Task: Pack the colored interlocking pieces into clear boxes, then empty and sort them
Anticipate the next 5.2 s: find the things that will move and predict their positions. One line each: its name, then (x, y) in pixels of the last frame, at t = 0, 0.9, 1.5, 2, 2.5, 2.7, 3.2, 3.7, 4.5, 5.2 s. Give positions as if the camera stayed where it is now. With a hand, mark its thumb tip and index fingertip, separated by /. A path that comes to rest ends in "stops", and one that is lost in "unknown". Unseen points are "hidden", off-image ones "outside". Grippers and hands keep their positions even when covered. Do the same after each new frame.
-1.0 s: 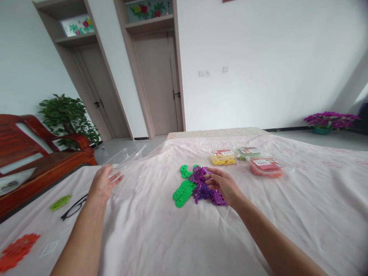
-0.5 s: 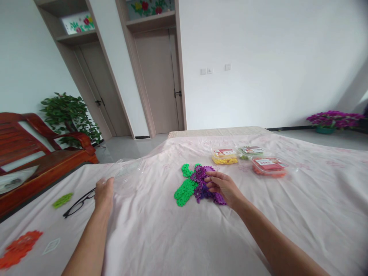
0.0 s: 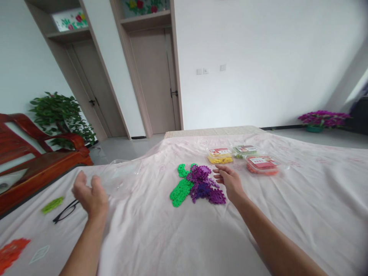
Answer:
clear box for yellow pieces: (220, 156) (219, 155) (211, 166) (194, 175) (192, 173) (196, 177) (196, 178) (197, 179) (194, 174) (198, 173)
bunch of yellow interlocking pieces: (220, 159) (215, 159) (209, 169) (190, 181) (188, 177) (194, 180) (196, 182) (197, 182) (189, 175) (200, 181)
right hand: (218, 171)/(215, 167) (220, 161)/(216, 155) (213, 165)/(211, 162) (199, 181)/(195, 178) (195, 183)/(193, 174) (194, 181)/(197, 163) (199, 178)/(196, 172) (201, 178)/(198, 174) (216, 169)/(214, 158) (218, 169)/(214, 161)

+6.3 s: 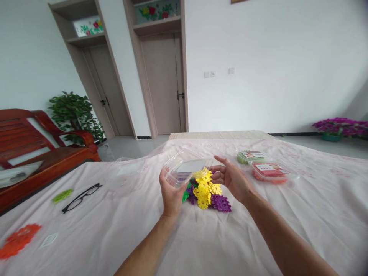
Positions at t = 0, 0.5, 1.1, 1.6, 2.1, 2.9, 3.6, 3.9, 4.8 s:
clear box for yellow pieces: (184, 171) (123, 156) (119, 164) (119, 164) (122, 162) stops
clear box for orange pieces: (269, 172) (269, 172) (269, 172) (269, 172) (269, 172) (269, 170) (227, 168) (208, 170) (196, 170)
bunch of orange interlocking pieces: (269, 176) (269, 176) (269, 176) (269, 176) (269, 176) (268, 173) (225, 170) (207, 172) (194, 174)
left hand: (187, 179)/(166, 167) (133, 164)/(104, 160) (130, 172)/(97, 170) (131, 173)/(94, 170) (127, 175)/(87, 173) (198, 185)/(203, 181) (202, 189)/(201, 181) (208, 190)/(193, 168) (196, 181)/(189, 168)
right hand: (224, 159)/(215, 157) (214, 171)/(210, 167) (209, 177)/(205, 174) (209, 178)/(206, 174) (213, 174)/(210, 171) (258, 172)/(259, 172) (231, 167)/(229, 164) (217, 171)/(213, 168) (194, 187)/(197, 185)

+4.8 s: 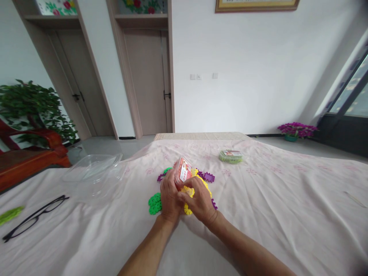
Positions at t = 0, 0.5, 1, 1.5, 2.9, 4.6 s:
clear box for orange pieces: (182, 173) (184, 176) (185, 179) (187, 176) (183, 184) (51, 240)
bunch of orange interlocking pieces: (181, 177) (183, 177) (185, 180) (185, 179) (221, 207) (221, 207)
left hand: (182, 184)/(175, 171) (187, 188)/(185, 175) (187, 188)/(185, 175) (179, 185)/(174, 172) (176, 201)/(158, 178) (148, 242)/(152, 219)
right hand: (181, 192)/(183, 189) (190, 180)/(192, 188) (198, 177)/(200, 183) (212, 167)/(216, 174) (214, 159)/(207, 178) (238, 171)/(240, 165)

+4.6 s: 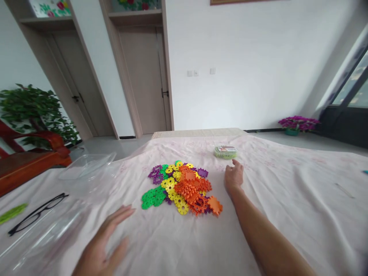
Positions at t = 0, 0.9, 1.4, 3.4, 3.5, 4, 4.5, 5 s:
clear box for lime green pieces: (225, 153) (209, 158) (183, 175) (169, 179) (171, 179) (174, 177) (181, 176) (181, 173)
bunch of lime green interlocking pieces: (225, 155) (206, 159) (181, 180) (169, 181) (171, 181) (174, 180) (176, 179) (179, 173)
left hand: (135, 232)/(141, 211) (176, 192)/(178, 184) (174, 185)/(166, 173) (155, 171)/(163, 170) (158, 173)/(160, 169) (186, 185)/(168, 165) (185, 193)/(174, 168) (181, 188)/(181, 172)
right hand: (229, 166)/(232, 160) (208, 157)/(207, 157) (186, 165)/(184, 166) (188, 177)/(183, 176) (187, 177)/(183, 175) (184, 180)/(185, 184) (182, 182)/(182, 188) (185, 184)/(182, 185)

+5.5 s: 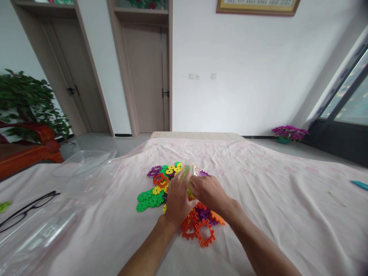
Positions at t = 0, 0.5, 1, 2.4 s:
clear box for lime green pieces: (189, 179) (192, 183) (190, 179) (187, 171)
bunch of lime green interlocking pieces: (187, 180) (188, 185) (187, 178) (197, 209)
left hand: (194, 194)/(191, 172) (194, 194)/(192, 172) (188, 183)/(185, 170) (163, 168)/(161, 165)
right hand: (195, 183)/(197, 190) (194, 182)/(202, 188) (192, 184)/(198, 190) (229, 154)/(235, 166)

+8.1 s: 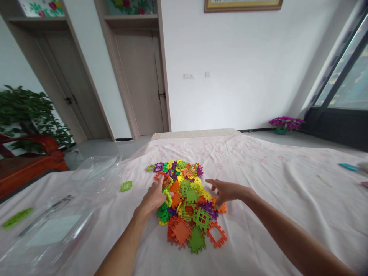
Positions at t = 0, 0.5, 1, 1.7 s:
bunch of lime green interlocking pieces: (194, 211) (194, 211) (194, 211) (196, 235)
handful of mixed colored pieces: (185, 192) (185, 189) (182, 168) (182, 177)
left hand: (171, 194)/(165, 178) (181, 191)/(176, 176) (181, 168)/(178, 156) (178, 254)/(182, 208)
right hand: (218, 209)/(206, 180) (190, 203)/(187, 176) (183, 171)/(184, 158) (202, 239)/(187, 204)

